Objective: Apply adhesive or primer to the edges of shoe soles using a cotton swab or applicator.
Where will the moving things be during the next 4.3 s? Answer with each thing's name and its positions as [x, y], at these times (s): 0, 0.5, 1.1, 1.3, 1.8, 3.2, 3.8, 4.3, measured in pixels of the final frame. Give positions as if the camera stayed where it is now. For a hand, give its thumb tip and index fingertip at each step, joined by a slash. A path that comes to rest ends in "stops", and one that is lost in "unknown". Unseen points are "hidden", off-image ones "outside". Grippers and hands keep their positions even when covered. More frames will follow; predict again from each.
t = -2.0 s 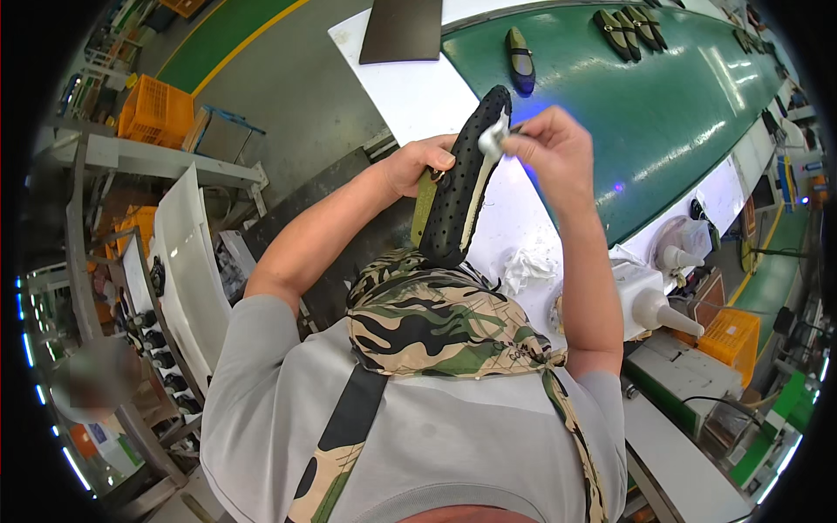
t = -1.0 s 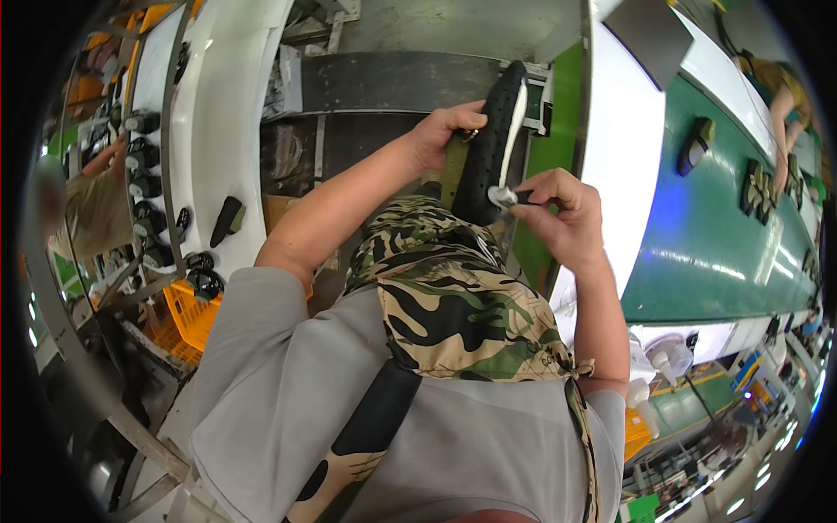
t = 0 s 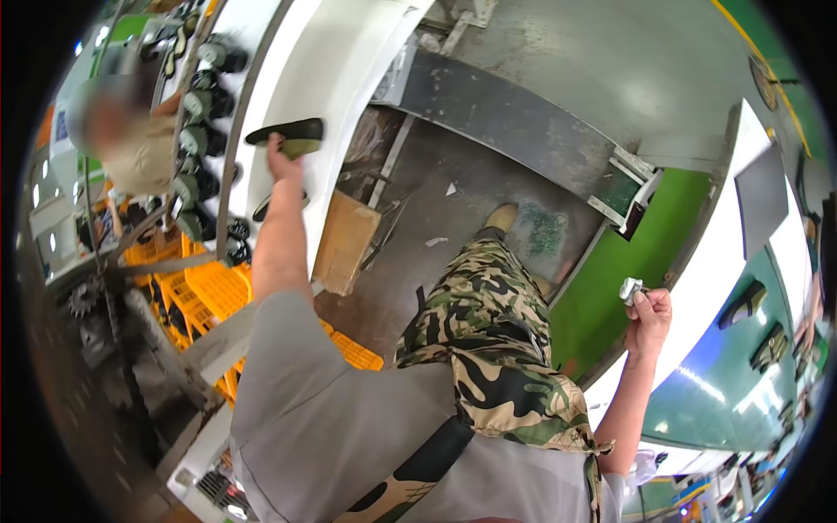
white swab applicator with metal clip: [632, 290] [631, 360] [564, 462] [573, 459] [574, 452] [567, 459] [571, 465] [668, 488]
black and olive shoe: [288, 136] [271, 135] hidden hidden hidden hidden hidden hidden
black and olive shoe: [743, 305] [743, 305] [743, 305] [743, 305] [743, 305] [714, 404] [698, 465] [685, 478]
left hand: [277, 134]/[282, 134] [302, 126]/[292, 125] [645, 285]/[668, 275] [681, 306]/[702, 299] [730, 293]/[740, 311] [722, 406]/[719, 402] [675, 468]/[693, 476] [674, 473]/[693, 490]
right hand: [642, 293]/[649, 302] [636, 369]/[639, 376] [561, 465]/[558, 466] [567, 462]/[567, 463] [570, 456]/[571, 454] [564, 459]/[566, 462] [569, 467]/[567, 470] [662, 493]/[657, 495]

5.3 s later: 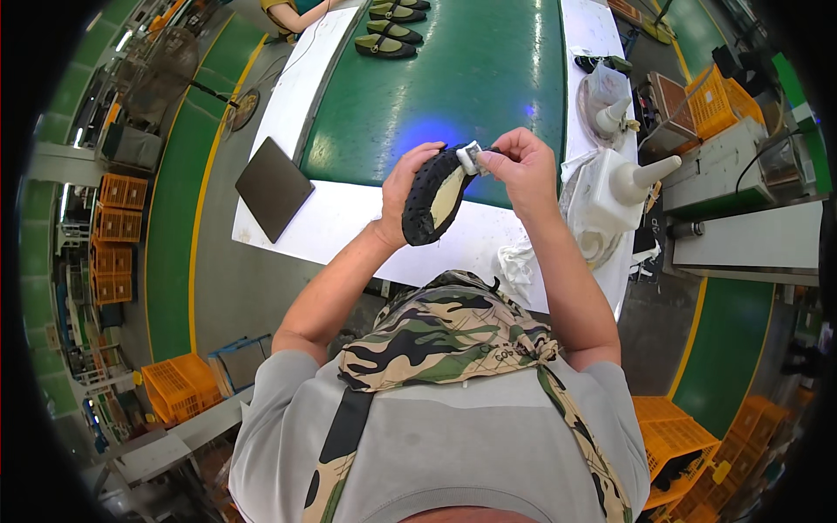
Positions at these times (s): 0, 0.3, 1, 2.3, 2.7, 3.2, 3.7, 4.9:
white swab applicator with metal clip: [471, 158] [451, 170] [425, 130] [437, 191] [436, 220] [427, 282] [365, 319] [381, 332]
black and olive shoe: [435, 195] [437, 193] [430, 194] [426, 223] [426, 238] [396, 256] [350, 304] [349, 465]
left hand: [454, 190]/[438, 153] [456, 195]/[442, 156] [439, 235]/[442, 190] [408, 203]/[436, 194] [411, 215]/[434, 210] [378, 242]/[401, 236] [332, 295]/[350, 283] [356, 483]/[361, 478]
right hand: [479, 155]/[492, 151] [465, 165]/[478, 158] [437, 131]/[450, 125] [445, 180]/[455, 175] [450, 213]/[458, 205] [434, 272]/[435, 260] [371, 310]/[370, 302] [377, 325]/[373, 319]

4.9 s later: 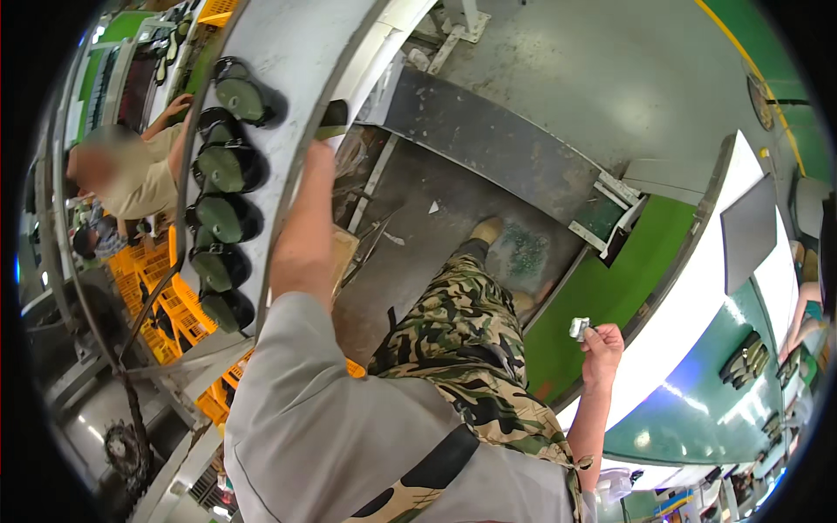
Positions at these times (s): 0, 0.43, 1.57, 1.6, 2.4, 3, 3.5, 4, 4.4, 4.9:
white swab applicator with metal clip: [581, 328] [577, 339] [572, 461] [574, 460] [592, 460] [579, 471] [530, 484] [547, 479] [547, 483] [525, 471]
black and olive shoe: [332, 120] [250, 123] hidden hidden hidden hidden hidden hidden hidden hidden
black and olive shoe: [738, 357] [738, 357] [738, 357] [738, 357] [733, 347] [712, 331] [708, 340] [659, 400] [660, 422] [656, 447]
left hand: [300, 128]/[309, 134] [281, 137]/[279, 150] [650, 347]/[670, 333] [655, 350]/[674, 337] [742, 356]/[745, 368] [722, 339]/[730, 340] [717, 373]/[708, 366] [672, 437]/[663, 429] [649, 463]/[656, 454] [628, 487]/[644, 486]
right hand: [592, 330]/[601, 332] [589, 351]/[596, 355] [571, 465]/[568, 468] [573, 465]/[571, 468] [589, 464]/[584, 468] [578, 474]/[572, 477] [528, 485]/[524, 486] [542, 479]/[542, 481] [541, 485]/[543, 486] [523, 474]/[518, 474]

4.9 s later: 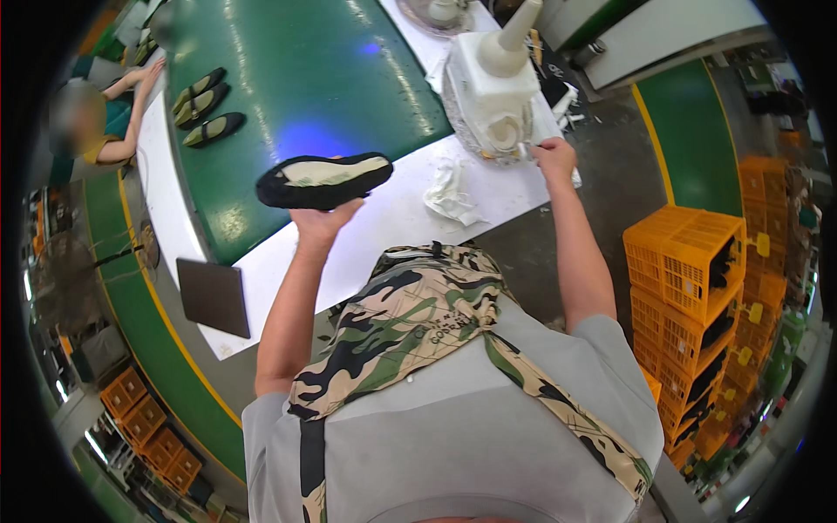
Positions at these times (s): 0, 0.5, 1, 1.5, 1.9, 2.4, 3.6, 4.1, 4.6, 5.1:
white swab applicator with metal clip: [528, 150] [397, 127] [331, 147] [274, 206] [241, 214] [224, 192] [243, 189] [322, 240] [343, 237] [257, 175]
black and olive shoe: [323, 180] [341, 227] [298, 250] [258, 249] [240, 250] [245, 255] [258, 282] [289, 251] [307, 241] [301, 275]
left hand: [362, 202]/[335, 160] [356, 198]/[334, 170] [327, 212]/[294, 191] [302, 216]/[256, 202] [302, 228]/[259, 206] [308, 252]/[283, 216] [274, 266]/[291, 215] [278, 233]/[303, 203] [293, 240]/[314, 211] [304, 294]/[324, 234]
right hand: [532, 150]/[539, 148] [415, 126]/[427, 118] [345, 145]/[353, 130] [284, 196]/[289, 178] [246, 201]/[247, 184] [231, 183]/[236, 169] [255, 179]/[256, 166] [333, 223]/[334, 211] [354, 224]/[351, 210] [270, 165]/[273, 153]

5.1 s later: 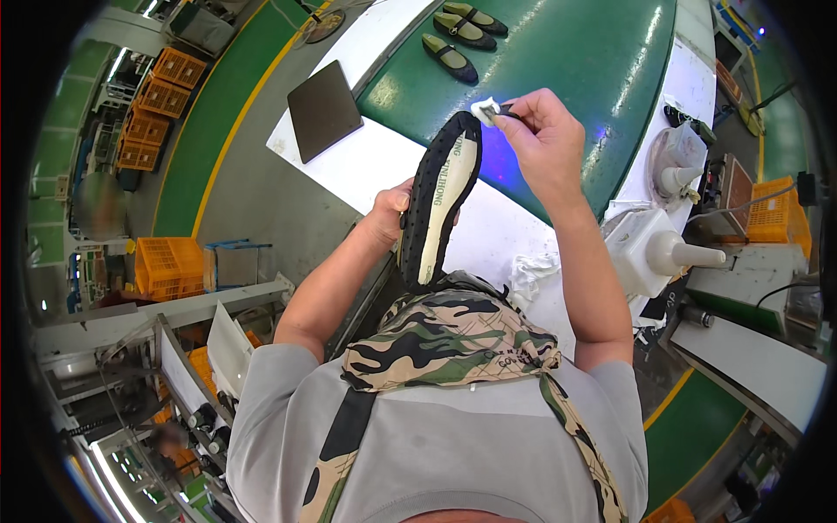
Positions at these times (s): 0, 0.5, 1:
white swab applicator with metal clip: [487, 111] [381, 153] [350, 212]
black and olive shoe: [439, 201] [377, 227] [290, 302]
left hand: [401, 204]/[457, 193] [348, 225]/[392, 200] [282, 312]/[289, 301]
right hand: [501, 120]/[512, 118] [394, 149]/[399, 142] [352, 206]/[352, 197]

